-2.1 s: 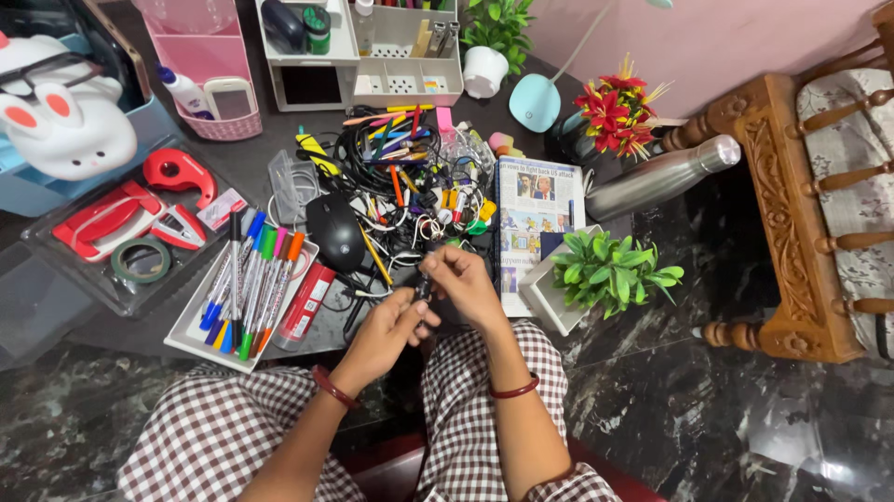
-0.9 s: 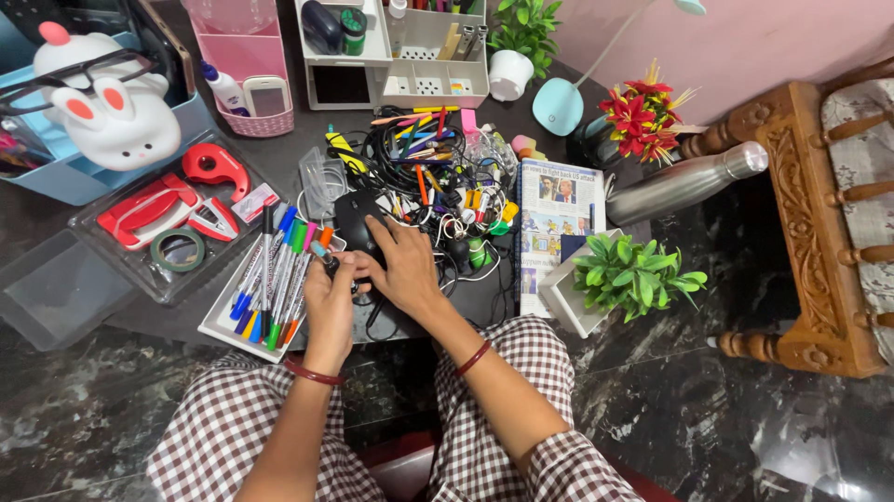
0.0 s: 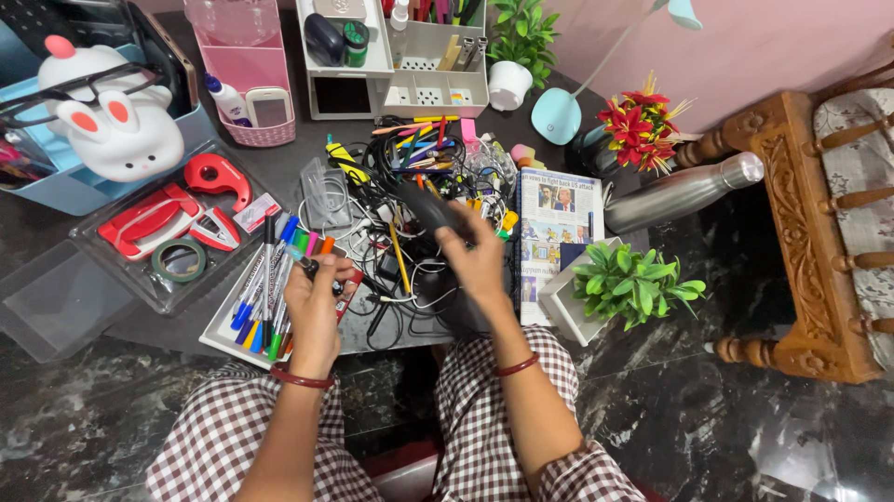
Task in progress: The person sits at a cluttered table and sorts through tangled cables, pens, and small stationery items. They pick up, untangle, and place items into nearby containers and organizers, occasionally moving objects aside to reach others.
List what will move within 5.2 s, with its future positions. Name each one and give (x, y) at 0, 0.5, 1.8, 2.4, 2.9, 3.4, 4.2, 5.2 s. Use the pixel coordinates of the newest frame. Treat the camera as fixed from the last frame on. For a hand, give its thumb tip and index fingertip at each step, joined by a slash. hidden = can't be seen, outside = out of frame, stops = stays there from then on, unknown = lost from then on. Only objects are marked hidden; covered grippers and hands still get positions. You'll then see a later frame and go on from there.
small dark nail polish bottles: (316, 271) (307, 268) (368, 263) (373, 263) (375, 262) (378, 260) (398, 267) (393, 224)
black computer mouse: (434, 213) (471, 208) (433, 209) (490, 177) (530, 203) (529, 207) (514, 193) (529, 201)
left hand: (329, 259)/(333, 258) (323, 256)/(326, 257) (389, 259)/(389, 262) (393, 263)/(394, 263) (393, 262)/(395, 263) (400, 262)/(400, 264) (408, 256)/(422, 254) (402, 244)/(408, 219)
right hand: (440, 232)/(453, 203) (465, 228)/(496, 199) (501, 215)/(509, 199) (473, 203)/(508, 170) (524, 216)/(549, 192) (441, 232)/(444, 222) (482, 201)/(487, 217) (395, 220)/(388, 210)

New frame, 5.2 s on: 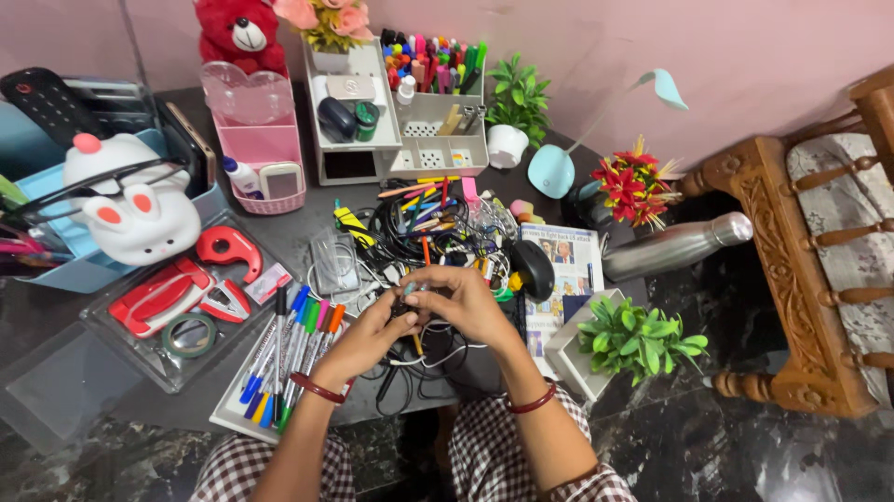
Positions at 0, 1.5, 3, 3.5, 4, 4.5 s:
small dark nail polish bottles: (405, 297) (416, 129) stops
left hand: (414, 315)/(418, 287) (404, 300)/(410, 280) (404, 299)/(411, 283) (404, 300)/(412, 283) (404, 300)/(412, 284) (396, 295)/(405, 279)
right hand: (410, 297)/(402, 286) (424, 139)/(413, 111) (421, 145)/(417, 112) (419, 144)/(418, 108) (429, 149)/(426, 107) (483, 238)/(489, 199)

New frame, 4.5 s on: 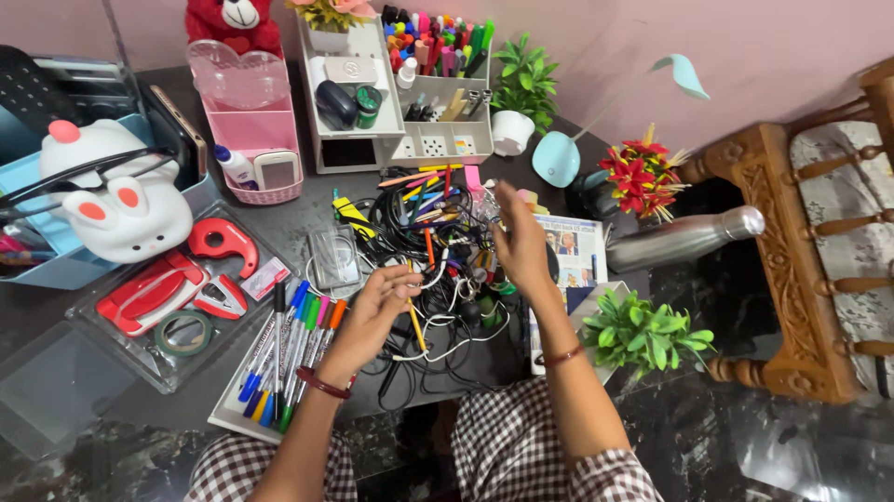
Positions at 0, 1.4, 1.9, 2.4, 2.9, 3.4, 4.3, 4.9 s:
small bottle with bright green cap: (489, 310) (489, 310) (489, 310) (489, 310) (486, 303) (489, 306) (494, 317) (398, 354)
left hand: (403, 289)/(411, 271) (383, 348)/(386, 337) (410, 418)/(403, 408) (411, 410)/(405, 408) (428, 411)/(422, 409) (429, 407)/(424, 406) (433, 398)/(426, 373) (407, 380)/(398, 347)
right hand: (493, 227)/(500, 187) (496, 365)/(501, 342) (457, 381)/(453, 350) (511, 323)/(514, 318) (485, 315)/(494, 300) (494, 323)/(496, 293) (499, 332)/(505, 312) (418, 379)/(417, 346)

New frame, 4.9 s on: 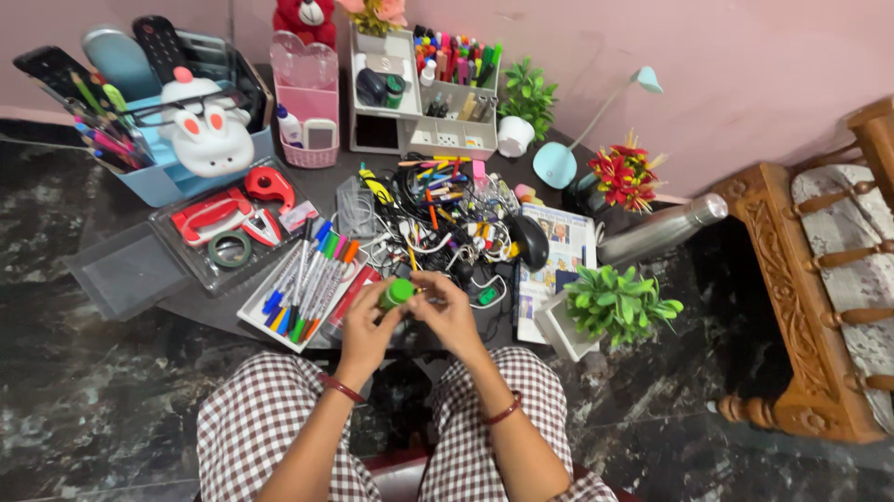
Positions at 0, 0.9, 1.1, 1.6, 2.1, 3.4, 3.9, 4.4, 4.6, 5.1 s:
small bottle with bright green cap: (397, 294) (396, 78) (397, 76) (454, 61) (498, 120) (482, 125) (485, 127) (475, 116) stops
dark green jar: (393, 91) (388, 102) (390, 98) (429, 78) (480, 134) (470, 140) (470, 141) (461, 128) stops
left hand: (400, 307)/(396, 280) (384, 260)/(366, 235) (384, 257)/(368, 233) (388, 259)/(373, 234) (394, 264)/(380, 237) (396, 264)/(384, 240) (395, 264)/(383, 240) (393, 262)/(381, 237) (392, 258)/(378, 235) (387, 252)/(373, 231)
right hand: (409, 304)/(412, 281) (397, 100)/(404, 57) (389, 102)/(404, 54) (439, 81)/(472, 45) (486, 134)/(515, 107) (473, 145)/(494, 116) (480, 134)/(495, 123) (468, 104)/(487, 103) (414, 96)/(423, 90) (378, 107)/(394, 90)

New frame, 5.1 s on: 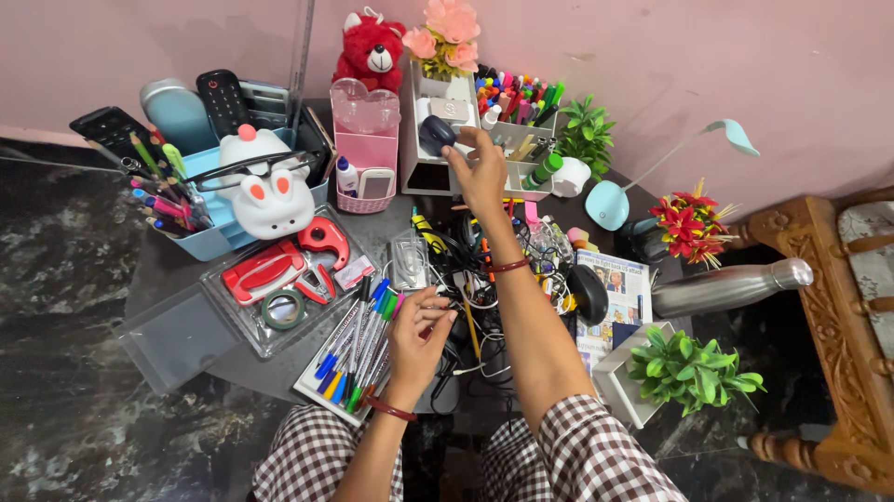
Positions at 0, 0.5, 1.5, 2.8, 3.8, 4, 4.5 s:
small bottle with bright green cap: (546, 167) (546, 167) (471, 136) (460, 135) stops
dark green jar: (532, 181) (532, 181) (532, 181) (510, 146) (479, 141) stops
right hand: (443, 149)/(462, 131) (509, 158)/(529, 142) (471, 142)/(482, 128) (516, 149)/(528, 130) (475, 150)/(479, 114) (462, 149)/(461, 115) (463, 152)/(457, 120)

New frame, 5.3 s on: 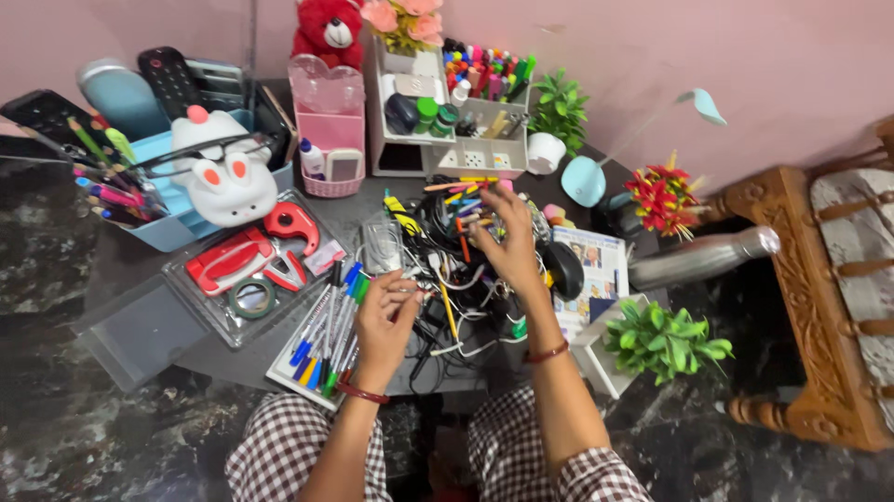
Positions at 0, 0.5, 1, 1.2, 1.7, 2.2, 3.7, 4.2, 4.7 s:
red pencil box: hidden hidden (402, 350) (402, 350) (391, 346) (403, 366) (422, 376) (420, 380) (417, 382)
yellow pencil: (450, 314) (450, 314) (450, 314) (450, 314) (450, 314) (450, 314) (460, 355) (447, 383) (423, 371)
left hand: (418, 297)/(402, 273) (425, 340)/(415, 325) (422, 381)/(412, 370) (408, 382)/(400, 376) (380, 369)/(369, 359) (412, 394)/(392, 388) (426, 389)/(418, 368) (424, 398)/(417, 372) (422, 387)/(414, 363)
right hand: (472, 227)/(484, 194) (519, 348)/(520, 329) (476, 352)/(475, 343) (463, 339)/(466, 334) (420, 345)/(427, 319) (415, 381)/(427, 366) (456, 382)/(449, 369) (437, 423)/(435, 390) (480, 401)/(472, 375)

